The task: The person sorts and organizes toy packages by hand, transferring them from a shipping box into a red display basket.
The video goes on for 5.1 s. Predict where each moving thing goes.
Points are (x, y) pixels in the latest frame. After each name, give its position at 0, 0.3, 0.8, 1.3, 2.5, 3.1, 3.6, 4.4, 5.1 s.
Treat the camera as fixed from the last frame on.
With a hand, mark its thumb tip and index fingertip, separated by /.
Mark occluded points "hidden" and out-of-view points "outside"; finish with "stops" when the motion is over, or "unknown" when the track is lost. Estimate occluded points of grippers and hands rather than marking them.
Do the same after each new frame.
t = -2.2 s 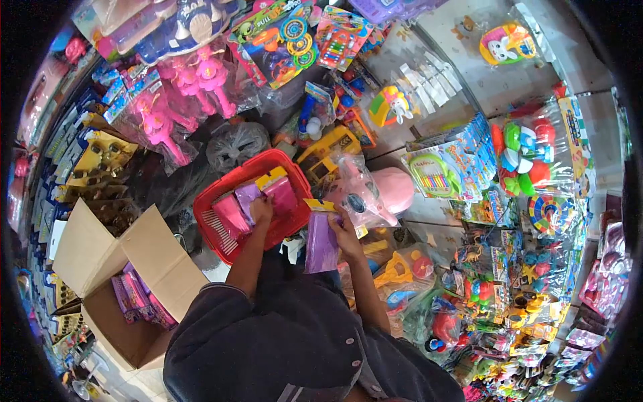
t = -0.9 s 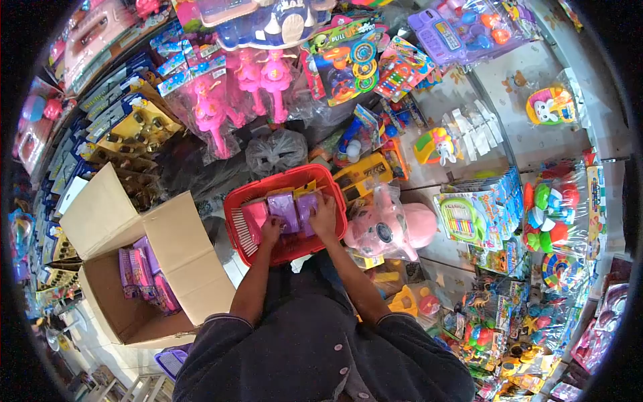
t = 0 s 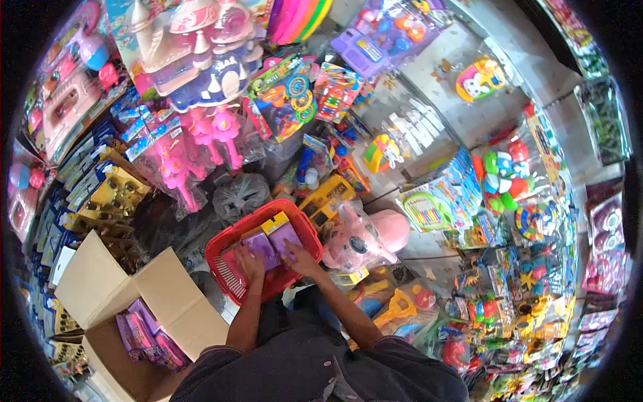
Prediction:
purple toy phone package with yellow header: hidden hidden hidden hidden (123, 346) (138, 323) (131, 328) (156, 368) (272, 378)
pink toy phone package with yellow header: hidden hidden hidden hidden (152, 351) (176, 318) (154, 330) (192, 374) (314, 373)
left hand: (253, 251)/(246, 243) (315, 248)/(319, 247) (314, 340)/(319, 340) (262, 374)/(268, 373) (110, 334)/(111, 327) (152, 336)/(130, 327) (134, 340)/(127, 324) (139, 368)/(144, 353) (253, 378)/(257, 372)
right hand: (283, 256)/(285, 239) (304, 294)/(303, 283) (333, 354)/(336, 341) (286, 390)/(282, 377) (131, 326)/(129, 319) (172, 339)/(179, 306) (140, 341)/(145, 318) (194, 389)/(191, 379) (333, 387)/(327, 377)

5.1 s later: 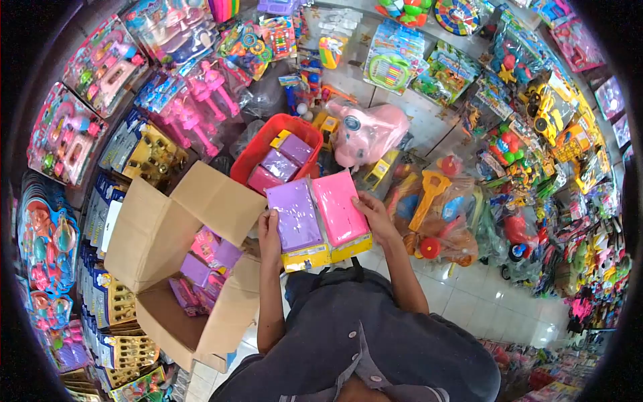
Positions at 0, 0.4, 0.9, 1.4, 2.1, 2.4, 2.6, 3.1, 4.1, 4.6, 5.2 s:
purple toy phone package with yellow header: (296, 220) (304, 204) (288, 163) (270, 177) (258, 181) stops
pink toy phone package with yellow header: (341, 211) (338, 198) (315, 153) (285, 153) (273, 162) stops
purple toy phone package with pink handset: hidden hidden hidden hidden hidden hidden hidden hidden (154, 316) (167, 300) (178, 287)
left hand: (272, 212)/(278, 212) (284, 196)/(290, 197) (269, 157)/(271, 161) (257, 178)/(254, 181) (276, 175)/(260, 170) (284, 145)/(267, 142) (291, 136)/(275, 132) (312, 182)/(308, 175) (193, 314)/(196, 305) (153, 287)/(155, 284) (188, 288)/(177, 289)
right hand: (354, 199)/(347, 196) (348, 184)/(345, 185) (318, 140)/(317, 140) (282, 141)/(286, 141) (287, 167)/(275, 158) (294, 153)/(286, 140) (302, 147)/(298, 132) (322, 170)/(320, 153) (197, 286)/(192, 278) (165, 287)/(167, 281) (189, 272)/(193, 258)

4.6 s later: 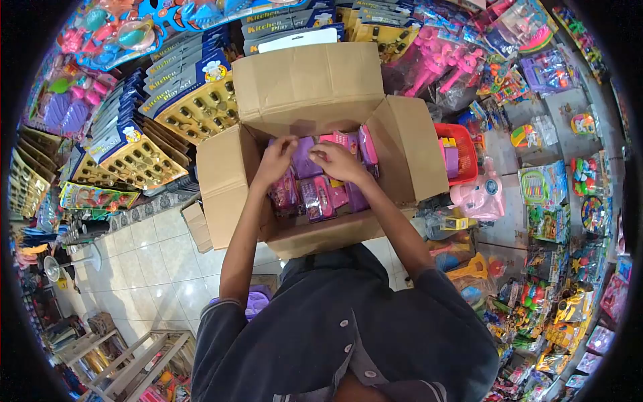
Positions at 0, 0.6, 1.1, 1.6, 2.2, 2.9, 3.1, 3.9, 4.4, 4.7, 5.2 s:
purple toy phone package with pink handset: (289, 167) (278, 156) (284, 148) (342, 168) (453, 256) (492, 259) (467, 226) (451, 159) (439, 158) (443, 157) (438, 160)
purple toy phone package with yellow header: (305, 158) (304, 158) (311, 145) (385, 197) (451, 279) (483, 272) (492, 242) (471, 157) (462, 154) (460, 155) (458, 158)
left hand: (295, 143)/(294, 140) (281, 165)/(267, 155) (283, 152)/(275, 145) (331, 165)/(324, 144) (435, 251)/(457, 229) (491, 260)/(495, 246) (465, 226)/(463, 217) (455, 156)/(440, 171) (443, 157)/(427, 164) (447, 157)/(432, 152) (442, 165)/(429, 158)
right hand: (312, 157)/(314, 152) (300, 154)/(312, 146) (311, 138)/(310, 136) (403, 193)/(416, 181) (457, 300)/(475, 277) (485, 276)/(489, 271) (496, 253)/(497, 246) (479, 167)/(479, 166) (461, 164)/(464, 160) (458, 164)/(463, 159) (454, 172)/(459, 166)

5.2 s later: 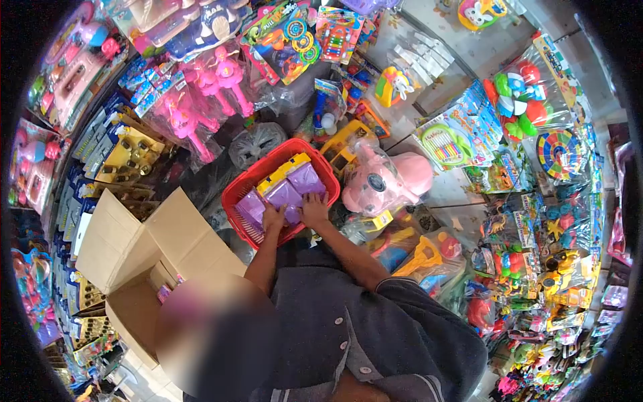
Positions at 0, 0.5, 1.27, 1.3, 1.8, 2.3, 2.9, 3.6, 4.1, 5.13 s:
left hand: (286, 205)/(269, 205) (283, 204)/(283, 206) (303, 303)/(303, 303) (301, 304)/(303, 306) (285, 339)/(287, 339) (260, 365)/(267, 362) (211, 382)/(212, 373) (137, 343)/(140, 337) (166, 298)/(162, 290) (173, 300)/(162, 287)
right hand: (299, 209)/(307, 193) (310, 230)/(314, 211) (339, 311)/(338, 302) (338, 312)/(337, 304) (324, 323)/(326, 318) (298, 344)/(299, 338) (236, 371)/(237, 365) (137, 333)/(139, 328) (179, 299)/(174, 286) (189, 305)/(166, 298)

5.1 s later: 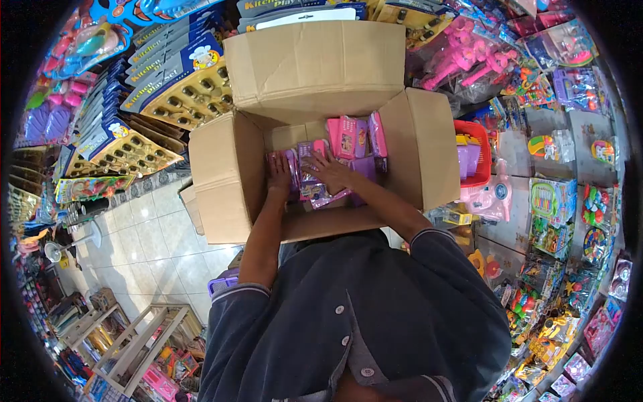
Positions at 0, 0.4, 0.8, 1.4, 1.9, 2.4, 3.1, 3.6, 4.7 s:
pink toy phone package with yellow header: (278, 166) (278, 166) (283, 171) (285, 165) (285, 164) (291, 144) (301, 156) (333, 293) (471, 303)
purple toy phone package with yellow header: (313, 166) (313, 166) (312, 159) (313, 153) (314, 153) (316, 149) (351, 165) (382, 315) (466, 309)
left hand: (283, 177)/(283, 155) (283, 191)/(281, 187) (298, 190)/(297, 195) (289, 184)/(285, 183) (290, 185)/(270, 173) (298, 171)/(294, 166) (277, 141)/(274, 143) (306, 300)/(305, 290) (467, 300)/(472, 298)
right hand: (331, 191)/(305, 169) (323, 195)/(302, 181) (316, 184)/(302, 179) (315, 176)/(305, 177) (316, 178)/(306, 179) (316, 170)/(309, 167) (371, 169)/(370, 157) (402, 323)/(417, 314) (473, 312)/(479, 306)

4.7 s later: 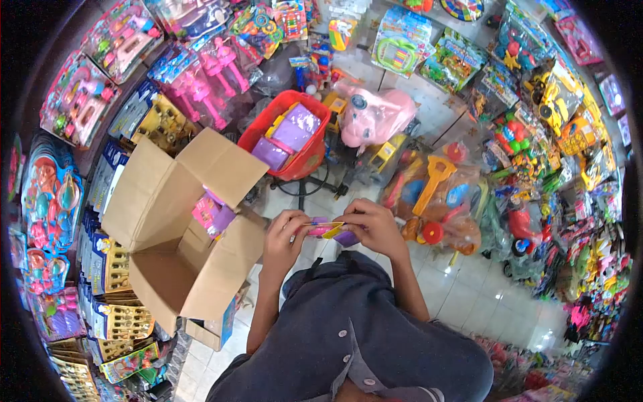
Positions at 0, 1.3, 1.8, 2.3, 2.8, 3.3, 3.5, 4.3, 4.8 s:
pink toy phone package with yellow header: (315, 227) (277, 120) (272, 138) (270, 149) (272, 147) (272, 147) (272, 150) stops
purple toy phone package with yellow header: (342, 234) (298, 102) (295, 103) (299, 112) (297, 114) (299, 113) (300, 111) (304, 115) (304, 115)
left hand: (311, 229)/(307, 223) (266, 117)/(263, 115) (260, 130)/(256, 124) (283, 147)/(261, 138) (286, 146)/(263, 137) (286, 148)/(263, 135) (287, 149)/(264, 136) (330, 147)/(322, 129) (352, 217)/(342, 216)
right hand: (351, 229)/(340, 218) (315, 83)/(311, 81) (295, 94)/(289, 91) (304, 124)/(292, 104) (301, 124)/(296, 102) (305, 124)/(297, 102) (307, 122)/(298, 100) (338, 156)/(333, 141) (366, 229)/(367, 229)

